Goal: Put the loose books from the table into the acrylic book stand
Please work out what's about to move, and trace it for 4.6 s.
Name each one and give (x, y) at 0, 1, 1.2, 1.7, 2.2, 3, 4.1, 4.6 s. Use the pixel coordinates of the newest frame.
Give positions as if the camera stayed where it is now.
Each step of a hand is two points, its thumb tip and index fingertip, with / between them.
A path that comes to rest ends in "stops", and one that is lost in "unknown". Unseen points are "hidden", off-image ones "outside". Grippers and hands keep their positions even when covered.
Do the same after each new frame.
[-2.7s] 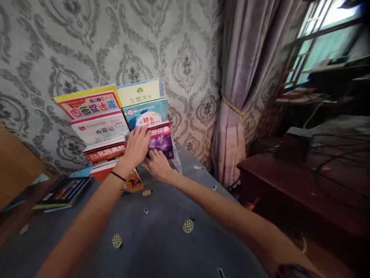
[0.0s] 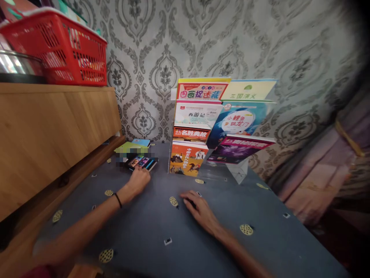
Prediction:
blue Earth book with black back cover: (140, 162) (158, 208) stops
left hand: (143, 176)/(146, 173) (140, 198)/(144, 195) (138, 197)/(144, 191) (139, 197)/(144, 191) (141, 196)/(144, 191) (174, 216)/(178, 208) (139, 213)/(146, 204) (142, 217)/(149, 206)
right hand: (184, 199)/(178, 198) (163, 203)/(159, 200) (148, 197)/(139, 186) (147, 193)/(141, 184) (167, 187)/(161, 180) (168, 186)/(162, 178) (146, 241)/(136, 234) (168, 259)/(158, 231)

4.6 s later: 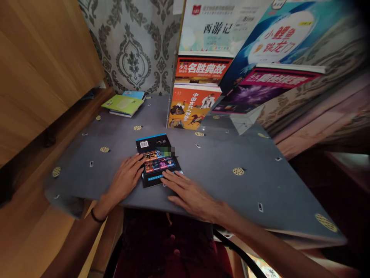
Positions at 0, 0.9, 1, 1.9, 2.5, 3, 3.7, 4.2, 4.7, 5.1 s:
left hand: (142, 168)/(148, 159) (144, 157)/(139, 148) (145, 157)/(137, 148) (155, 180)/(164, 170) (137, 152)/(138, 137) (136, 152)/(136, 137) (136, 152)/(137, 137) (130, 155)/(132, 143) (122, 173)/(126, 163) (128, 182)/(131, 170)
right hand: (168, 197)/(159, 179) (170, 174)/(165, 161) (170, 174)/(165, 161) (200, 142)/(190, 141) (145, 159)/(137, 153) (140, 158)/(136, 148) (167, 153)/(165, 142) (163, 164)/(156, 156) (134, 189)/(125, 179) (139, 170)/(128, 167)

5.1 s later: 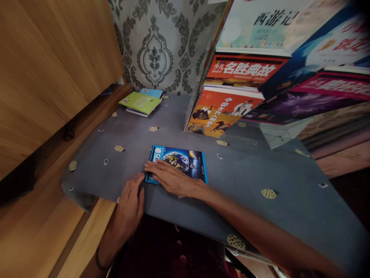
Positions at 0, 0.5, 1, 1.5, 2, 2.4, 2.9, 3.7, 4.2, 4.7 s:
blue Earth book with black back cover: (177, 166) (177, 166) (177, 166) (179, 171) (177, 179) (176, 179) (189, 166) (200, 149) (198, 147) (196, 150)
left hand: (141, 188)/(145, 176) (144, 192)/(152, 182) (145, 192)/(152, 182) (149, 179)/(150, 171) (180, 197)/(176, 176) (168, 188)/(159, 167) (178, 161)/(177, 153) (180, 144)/(180, 134) (177, 147)/(175, 134) (176, 146)/(171, 136)
right hand: (153, 177)/(142, 171) (160, 154)/(150, 149) (183, 154)/(174, 148) (198, 163)/(190, 156) (199, 179)/(194, 171) (189, 170)/(185, 162) (208, 160)/(203, 148) (224, 158)/(214, 155) (222, 159)/(215, 157) (227, 158)/(219, 158)

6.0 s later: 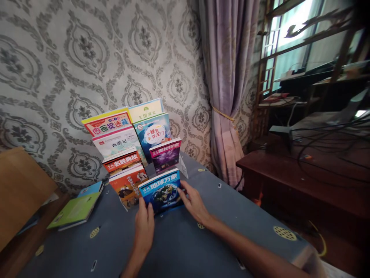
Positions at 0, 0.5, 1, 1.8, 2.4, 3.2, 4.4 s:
blue Earth book with black back cover: (162, 192) (169, 161) (166, 146) (163, 150) stops
left hand: (152, 201)/(150, 196) (159, 172)/(158, 171) (155, 153)/(154, 155) (152, 158)/(154, 157) (154, 163)/(152, 156) (153, 162)/(152, 159) (151, 164)/(154, 158)
right hand: (178, 188)/(174, 184) (182, 158)/(178, 155) (178, 142)/(174, 138) (175, 147)/(171, 146) (177, 151)/(173, 144) (177, 149)/(172, 148) (177, 148)/(173, 147)

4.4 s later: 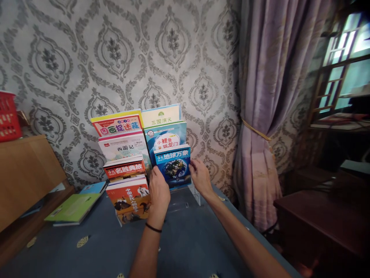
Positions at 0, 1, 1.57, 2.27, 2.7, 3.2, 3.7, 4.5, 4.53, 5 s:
left hand: (156, 177)/(160, 171) (158, 179)/(153, 161) (157, 178)/(154, 161) (158, 179)/(154, 161) (168, 208)/(169, 181) (133, 271)/(148, 247) outside/(138, 255) (87, 224)/(89, 213) (83, 221)/(84, 211) (76, 219)/(76, 214)
right hand: (190, 164)/(185, 162) (189, 165)/(187, 159) (186, 157)/(184, 146) (169, 156)/(164, 149) (169, 156)/(165, 149) (170, 159)/(163, 148) (167, 159)/(162, 151) (167, 192)/(158, 179) (166, 198)/(157, 185) (153, 264)/(141, 258)

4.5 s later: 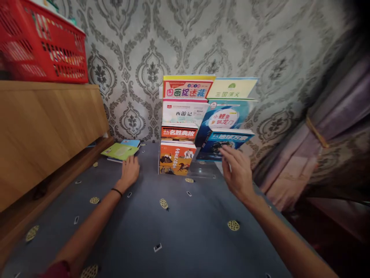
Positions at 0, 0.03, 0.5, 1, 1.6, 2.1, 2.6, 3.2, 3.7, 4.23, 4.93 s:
green book with a girl on the cover: (120, 151) (120, 151) (121, 151) (132, 197) (152, 218) (154, 218) (154, 218) (154, 218) (154, 218) (156, 217) (152, 202)
left hand: (138, 165)/(137, 159) (135, 163)/(133, 156) (128, 160)/(126, 157) (151, 210)/(151, 212) (140, 202)/(144, 194) (137, 207)/(140, 198) (136, 209)/(138, 199) (125, 226)/(127, 211) (119, 223)/(126, 210) (149, 243)/(153, 222) (131, 201)/(135, 203)
right hand: (222, 160)/(217, 148) (220, 164)/(214, 153) (195, 202)/(185, 196) (194, 202)/(184, 197) (166, 215)/(158, 207) (146, 213)/(147, 196) (161, 208)/(162, 192) (151, 229)/(145, 218) (131, 227)/(126, 215) (165, 202)/(161, 193) (169, 197)/(164, 187)

